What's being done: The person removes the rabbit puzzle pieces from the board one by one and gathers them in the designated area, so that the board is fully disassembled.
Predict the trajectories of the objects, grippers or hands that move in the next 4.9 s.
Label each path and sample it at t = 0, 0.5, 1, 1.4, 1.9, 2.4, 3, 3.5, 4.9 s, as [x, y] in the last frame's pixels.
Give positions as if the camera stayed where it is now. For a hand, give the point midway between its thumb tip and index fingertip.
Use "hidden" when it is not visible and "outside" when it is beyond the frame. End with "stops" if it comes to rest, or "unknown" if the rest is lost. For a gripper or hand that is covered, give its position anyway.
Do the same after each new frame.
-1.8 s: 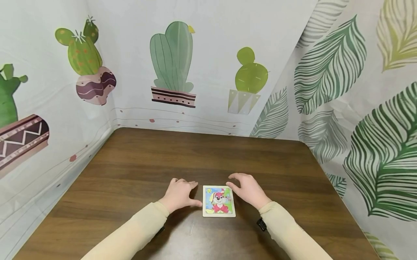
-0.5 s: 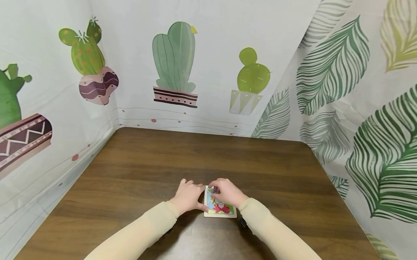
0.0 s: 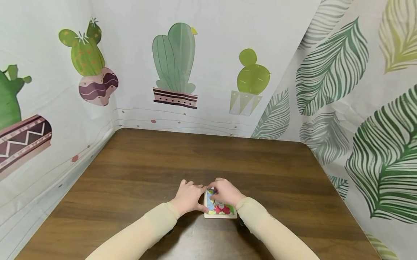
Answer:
blue corner puzzle piece with yellow sun: [211, 192] [211, 192] [211, 192] [211, 192] [211, 192] [211, 192] [211, 191] [210, 191] [245, 190]
right hand: [209, 195] [208, 195] [208, 194] [208, 194] [208, 194] [207, 196] [207, 195] [209, 190] [247, 187]

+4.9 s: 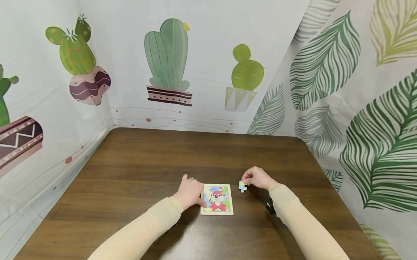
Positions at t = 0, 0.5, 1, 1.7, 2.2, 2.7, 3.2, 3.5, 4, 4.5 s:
right hand: [244, 182] [242, 182] [241, 181] [220, 185] [212, 190] stops

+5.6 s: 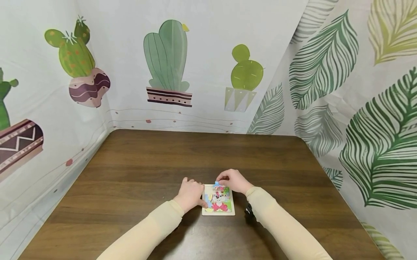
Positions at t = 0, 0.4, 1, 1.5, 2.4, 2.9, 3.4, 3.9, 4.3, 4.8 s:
blue and red puzzle piece with rabbit's cap: [220, 186] [228, 185] [249, 186] [259, 186] stops
right hand: [218, 183] [228, 182] [250, 183] [259, 183] [259, 182] [249, 179] [230, 184] [224, 193] [223, 195] [223, 196]

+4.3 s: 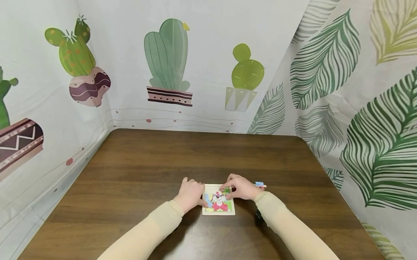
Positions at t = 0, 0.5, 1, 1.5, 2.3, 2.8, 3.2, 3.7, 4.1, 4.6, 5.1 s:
green corner puzzle piece: [226, 191] [226, 191] [227, 190] [227, 189] [240, 186] [258, 185] [272, 185] stops
right hand: [223, 195] [223, 196] [224, 196] [224, 188] [239, 181] [257, 181] [271, 182] [275, 184] [273, 184] [272, 182] [262, 180]

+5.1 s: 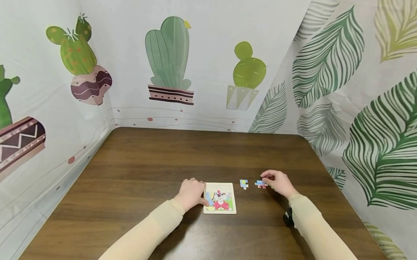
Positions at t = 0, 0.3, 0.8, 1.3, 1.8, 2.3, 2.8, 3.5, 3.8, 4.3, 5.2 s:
light blue edge puzzle piece with rabbit's ear: [210, 196] [210, 196] [210, 196] [210, 196] [210, 196] [210, 196] [210, 196] [210, 195] [210, 195] [212, 194] [231, 193]
right hand: [263, 179] [254, 178] [238, 180] [218, 187] [210, 194] [208, 199] [209, 198] [210, 195] [210, 195] [211, 193] [230, 191]

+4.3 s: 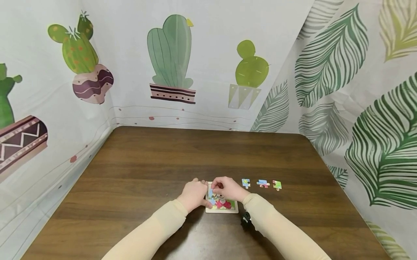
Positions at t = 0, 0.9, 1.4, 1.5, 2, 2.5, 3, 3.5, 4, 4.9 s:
light blue edge puzzle piece with rabbit's ear: [214, 193] [234, 192] [245, 194] [245, 194] [248, 196] stops
right hand: [213, 192] [232, 190] [243, 192] [244, 192] [246, 194] [242, 191] [227, 193] [218, 195] stops

